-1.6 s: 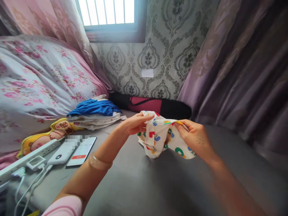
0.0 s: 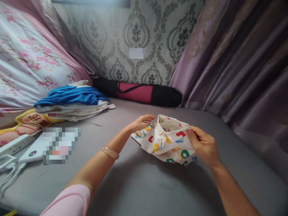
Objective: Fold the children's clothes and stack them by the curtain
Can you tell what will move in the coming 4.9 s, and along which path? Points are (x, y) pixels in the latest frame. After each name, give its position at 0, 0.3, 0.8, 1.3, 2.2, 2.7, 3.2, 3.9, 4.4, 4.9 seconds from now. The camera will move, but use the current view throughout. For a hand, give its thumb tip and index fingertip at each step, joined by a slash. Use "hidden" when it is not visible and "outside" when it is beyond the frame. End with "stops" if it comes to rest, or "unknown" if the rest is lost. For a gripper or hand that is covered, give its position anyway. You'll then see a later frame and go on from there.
white child's shirt with colorful letters: (166, 141) (171, 142) (178, 134) (175, 106) (172, 112) (175, 117) (175, 123) (169, 105) (185, 105) (164, 163)
left hand: (152, 126)/(155, 119) (161, 121)/(162, 121) (162, 108)/(162, 109) (148, 50)/(152, 53) (157, 64)/(155, 71) (160, 76)/(154, 79) (156, 70)/(151, 71) (146, 59)/(147, 62) (124, 44)/(132, 39) (139, 85)/(139, 88)
right hand: (187, 131)/(182, 129) (199, 135)/(194, 132) (215, 122)/(210, 120) (230, 59)/(222, 64) (207, 66)/(198, 73) (215, 77)/(208, 84) (221, 84)/(214, 91) (211, 58)/(204, 66) outside/(270, 52) unknown

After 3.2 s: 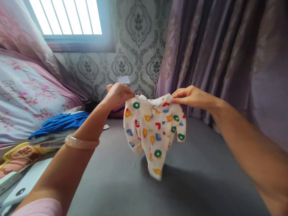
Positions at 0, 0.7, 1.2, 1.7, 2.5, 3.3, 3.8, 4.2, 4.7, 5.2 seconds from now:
white child's shirt with colorful letters: (155, 129) (151, 117) (152, 116) (151, 162) (153, 169) (153, 163) (151, 162) (152, 161) (152, 164) (154, 159)
left hand: (136, 96)/(133, 96) (129, 88)/(131, 90) (113, 90)/(117, 85) (126, 107)/(126, 109) (135, 133)/(137, 132) (146, 134)/(143, 129) (147, 133)/(146, 128) (161, 137)/(162, 135) (165, 140)/(163, 134) (123, 130)/(124, 131)
right hand: (173, 100)/(174, 104) (166, 86)/(166, 89) (186, 90)/(182, 86) unknown

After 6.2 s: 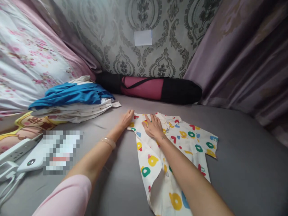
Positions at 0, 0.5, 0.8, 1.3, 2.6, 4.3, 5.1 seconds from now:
white child's shirt with colorful letters: (172, 155) (170, 154) (170, 155) (165, 163) (170, 163) (168, 163) (168, 163)
left hand: (133, 114)/(134, 114) (129, 121)/(128, 120) (133, 142)/(130, 144) (125, 162)/(121, 153) outside (150, 151)/(149, 146) (148, 183)/(154, 163)
right hand: (143, 122)/(146, 115) (151, 130)/(150, 136) (143, 154)/(150, 158) (106, 214)/(109, 200) outside (190, 181)/(178, 172) outside/(167, 202)

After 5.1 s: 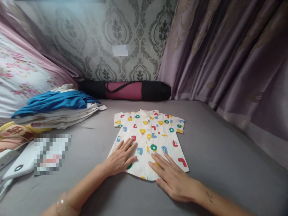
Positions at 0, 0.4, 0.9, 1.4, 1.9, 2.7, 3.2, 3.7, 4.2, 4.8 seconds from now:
left hand: (135, 158)/(139, 144) (136, 152)/(138, 151) (152, 137)/(154, 138) (140, 153)/(140, 139) (140, 152)/(138, 138) (141, 155)/(143, 141) (150, 168)/(155, 155) (175, 133)/(175, 135) (187, 128)/(182, 124) (170, 112)/(170, 112)
right hand: (158, 182)/(149, 164) (160, 152)/(155, 156) (159, 114)/(156, 114) (152, 114)/(155, 110) (137, 116)/(138, 111) (171, 121)/(171, 116) (175, 154)/(171, 142) (183, 159)/(186, 164) (181, 160)/(182, 163) (179, 164)/(177, 153)

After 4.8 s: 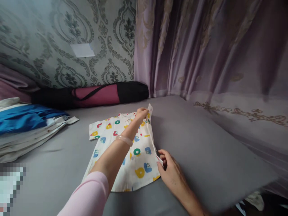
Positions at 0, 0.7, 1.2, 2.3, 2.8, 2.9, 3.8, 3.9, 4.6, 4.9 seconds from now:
white child's shirt with colorful letters: (127, 149) (125, 150) (125, 148) (122, 149) stops
left hand: (149, 111)/(149, 111) (131, 123)/(128, 116) (133, 132)/(133, 125) (135, 170)/(134, 159) (140, 182)/(141, 159) (141, 186)/(144, 163) (143, 202)/(146, 170) (143, 202)/(146, 171) (133, 181)/(138, 170) (133, 180)/(137, 176)
right hand: (161, 162)/(159, 152) (153, 171)/(144, 167) (144, 142)/(143, 131) (138, 133)/(134, 130) (137, 126)/(134, 128) (139, 120)/(136, 118) (136, 126)/(137, 118) (137, 132)/(139, 123) (141, 185)/(138, 166) (147, 175)/(144, 173)

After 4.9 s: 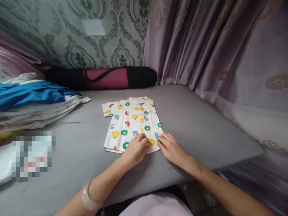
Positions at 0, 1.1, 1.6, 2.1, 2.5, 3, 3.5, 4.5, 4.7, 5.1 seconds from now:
white child's shirt with colorful letters: (134, 124) (134, 124) (134, 124) (133, 124) (134, 124) (140, 122) (144, 123) (143, 124) stops
left hand: (148, 146)/(151, 144) (148, 146)/(152, 142) (120, 129)/(117, 124) (111, 133)/(108, 138) (112, 135)/(110, 139) (123, 136)/(123, 136) (131, 139)/(134, 138) (142, 145)/(138, 129) (144, 149)/(138, 130) (147, 146)/(152, 138)
right hand: (159, 143)/(156, 142) (147, 113)/(145, 109) (136, 107)/(137, 104) (102, 110)/(104, 107) (106, 109)/(104, 108) (128, 97)/(127, 96) (140, 104)/(140, 104) (124, 104)/(124, 100) (124, 104)/(124, 100) (121, 107)/(121, 101)

